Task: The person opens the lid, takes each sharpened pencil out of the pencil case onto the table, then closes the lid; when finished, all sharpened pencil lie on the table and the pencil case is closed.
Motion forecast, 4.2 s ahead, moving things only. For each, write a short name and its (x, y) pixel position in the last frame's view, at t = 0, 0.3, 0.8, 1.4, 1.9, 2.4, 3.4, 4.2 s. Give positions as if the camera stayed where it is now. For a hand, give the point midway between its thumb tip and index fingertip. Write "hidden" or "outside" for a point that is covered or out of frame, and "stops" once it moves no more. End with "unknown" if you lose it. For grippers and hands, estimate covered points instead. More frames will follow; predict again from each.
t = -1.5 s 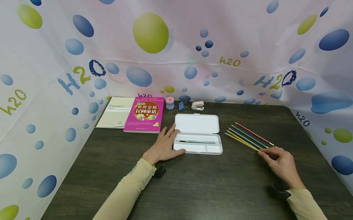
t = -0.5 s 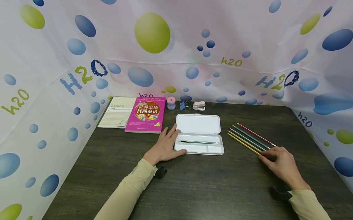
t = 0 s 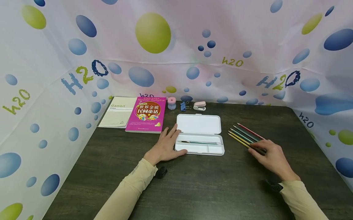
teal pencil: (201, 142) (201, 142) (201, 142) (201, 142) (202, 142) (205, 143) (226, 141) (249, 148)
right hand: (249, 150) (236, 143) (215, 141) (214, 143) (215, 145) (215, 145) (235, 147) (259, 157)

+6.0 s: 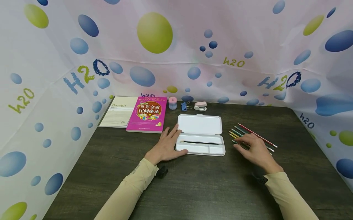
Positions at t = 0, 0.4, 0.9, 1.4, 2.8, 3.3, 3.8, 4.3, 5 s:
black and white striped pencil: (200, 143) (200, 143) (200, 143) (201, 143) (227, 143) (246, 149) (246, 151) (246, 151) (268, 166)
right hand: (235, 144) (219, 143) (215, 144) (215, 145) (242, 150) (263, 159) (262, 164) (262, 162) (240, 145)

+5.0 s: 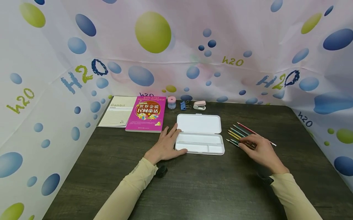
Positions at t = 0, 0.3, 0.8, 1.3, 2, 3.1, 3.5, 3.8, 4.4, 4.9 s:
black and white striped pencil: (200, 143) (200, 143) (200, 143) (200, 143) (199, 143) (201, 143) (203, 142) (208, 142) (232, 143) (244, 148)
right hand: (239, 144) (226, 140) (217, 142) (215, 143) (216, 146) (216, 145) (218, 145) (224, 146) (248, 152) (261, 160)

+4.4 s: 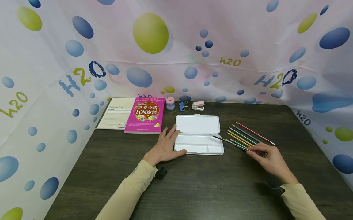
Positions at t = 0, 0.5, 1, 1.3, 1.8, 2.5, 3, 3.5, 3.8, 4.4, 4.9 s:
black and white striped pencil: (231, 142) (243, 147) (246, 151) (245, 153) stops
right hand: (248, 152) (261, 159) (263, 164) (263, 165) (263, 168) (261, 161) (234, 131) (220, 118) (217, 116) (220, 115) (222, 123)

